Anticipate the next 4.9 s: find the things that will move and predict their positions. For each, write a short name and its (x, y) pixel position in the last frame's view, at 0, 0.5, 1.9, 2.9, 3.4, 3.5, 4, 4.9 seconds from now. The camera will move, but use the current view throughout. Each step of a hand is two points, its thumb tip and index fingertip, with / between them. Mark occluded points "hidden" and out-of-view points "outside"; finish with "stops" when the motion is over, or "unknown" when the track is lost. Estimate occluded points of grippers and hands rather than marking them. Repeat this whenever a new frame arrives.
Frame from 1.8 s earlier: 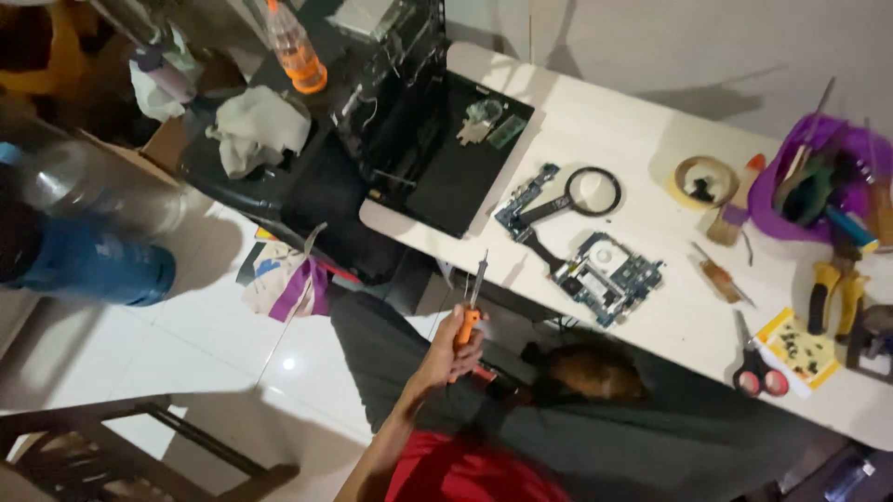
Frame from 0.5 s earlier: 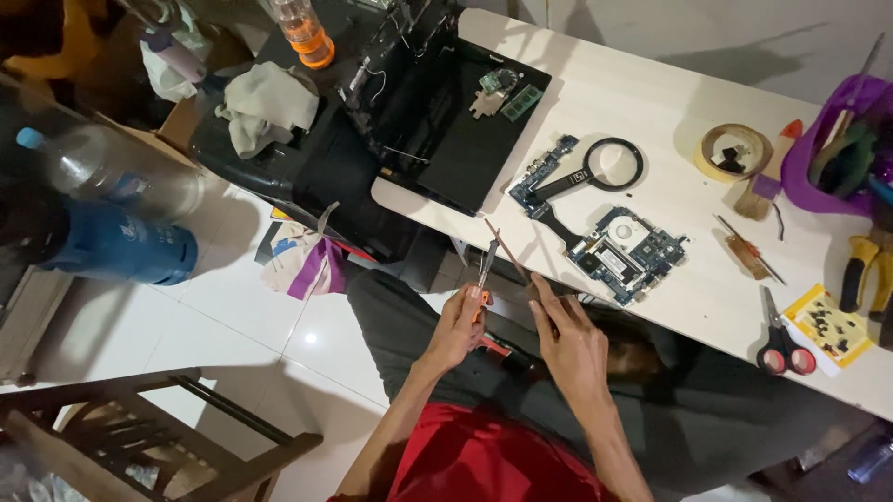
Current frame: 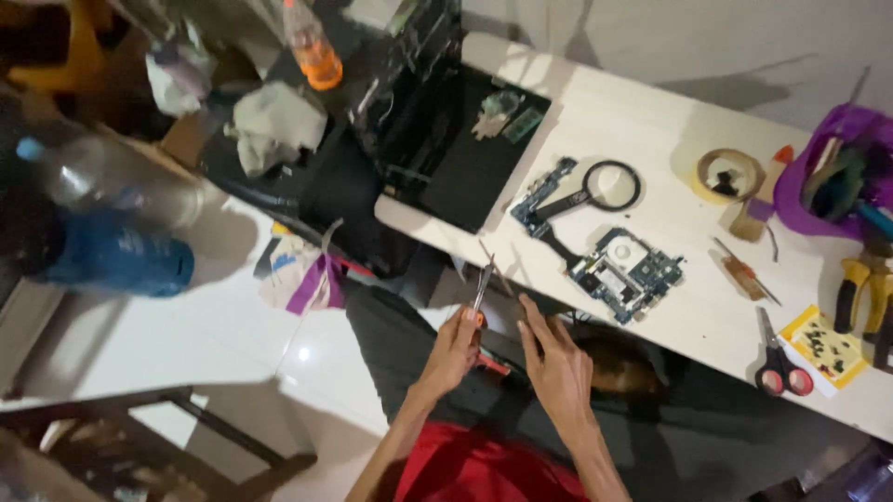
thin metal file: (511, 293) (514, 278) (516, 275) (509, 291) (511, 292) (516, 294) (503, 290) (517, 285)
right hand: (524, 328)/(523, 298) (529, 317)/(527, 284) (523, 304)/(524, 276) (521, 322)/(532, 301) (517, 326)/(528, 306) (519, 319)/(532, 302) (512, 323)/(523, 304) (532, 325)/(536, 312)

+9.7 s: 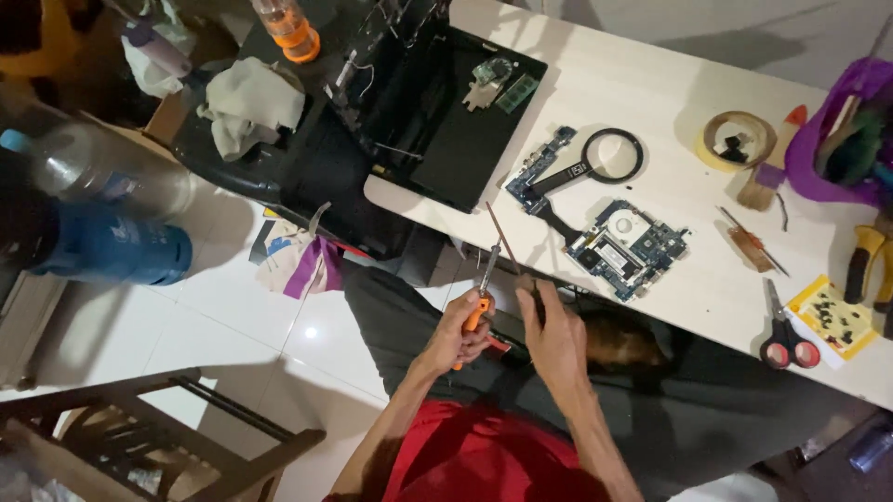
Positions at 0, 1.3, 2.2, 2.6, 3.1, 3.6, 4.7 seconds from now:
thin metal file: (512, 258) (509, 262) (522, 243) (525, 261) (514, 262) (511, 270) (534, 256)
right hand: (521, 295)/(528, 284) (518, 300)/(528, 288) (523, 277)/(532, 272) (537, 297)/(542, 292) (525, 297)/(535, 290) (520, 304)/(531, 303) (537, 283)/(540, 279)

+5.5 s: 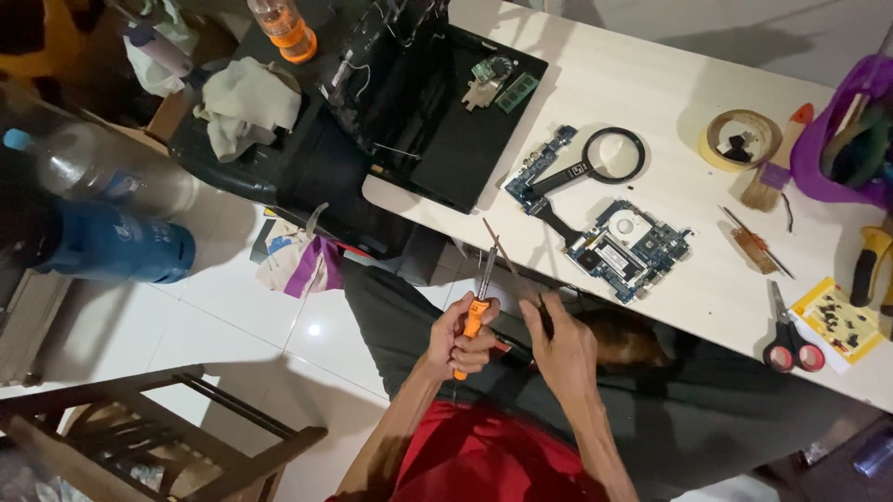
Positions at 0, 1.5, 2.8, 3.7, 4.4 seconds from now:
orange-handled soldering iron: (477, 308) (479, 302) (483, 311) (490, 326) (486, 302)
thin metal file: (512, 269) (512, 267) (519, 260) (514, 278) (549, 266)
left hand: (467, 290)/(485, 317) (467, 284)/(481, 310) (472, 290)/(487, 320) (485, 315)/(497, 332) (471, 274)/(503, 304)
right hand: (525, 306)/(538, 301) (515, 304)/(530, 301) (527, 295)/(537, 291) (506, 316)/(523, 283) (561, 304)/(551, 312)

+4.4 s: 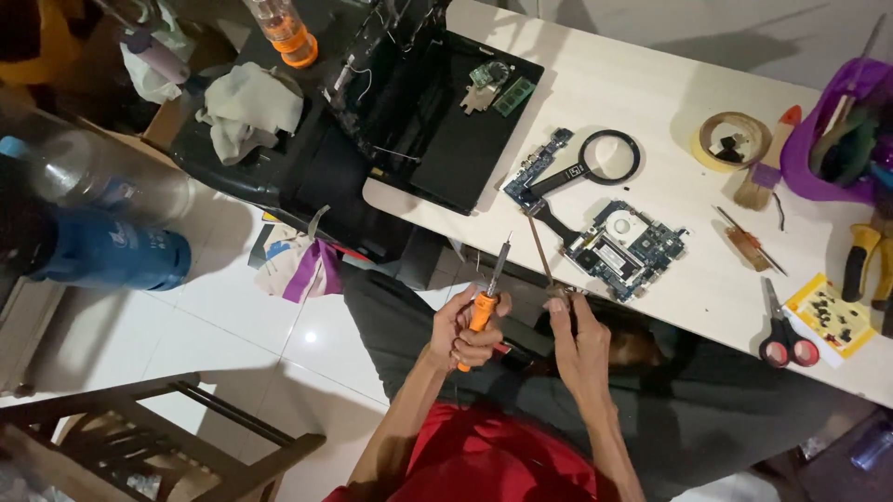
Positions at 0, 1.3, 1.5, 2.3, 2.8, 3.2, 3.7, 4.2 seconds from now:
thin metal file: (546, 266) (517, 257) (518, 269) (515, 263) (526, 257) (517, 259) (520, 250) (513, 255)
left hand: (469, 275)/(500, 304) (477, 285)/(504, 314) (474, 285)/(499, 311) (476, 292)/(498, 320) (480, 290)/(501, 314) (481, 288)/(498, 312) (487, 298)/(501, 322) (480, 296)/(488, 317)
right hand: (557, 303)/(548, 312) (526, 293)/(535, 293) (527, 305)/(537, 304) (524, 301)/(534, 295) (540, 295)/(546, 293) (530, 296)/(540, 295) (525, 286)/(537, 287) (515, 290)/(532, 287)

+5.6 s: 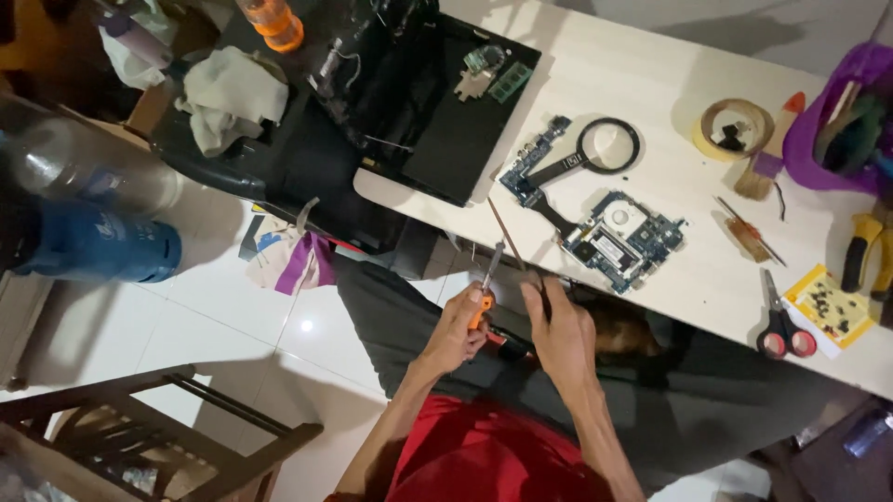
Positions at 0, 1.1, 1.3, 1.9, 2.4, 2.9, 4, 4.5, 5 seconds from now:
thin metal file: (515, 252) (514, 237) (512, 251) (511, 234) (525, 245) (513, 256) (509, 246) (510, 248) (514, 252)
left hand: (475, 285)/(486, 308) (484, 288)/(499, 323) (476, 286)/(493, 312) (475, 291)/(493, 317) (464, 281)/(491, 310) (467, 281)/(493, 312) (470, 282)/(493, 310) (469, 282)/(492, 309) (474, 291)/(495, 320)
right hand: (527, 289)/(539, 281) (524, 275)/(530, 274) (517, 291)/(528, 284) (515, 270)/(526, 275) (541, 283)/(538, 289) (522, 290)/(529, 288) (513, 283)/(530, 273) (516, 285)/(528, 276) (523, 289)/(535, 284)

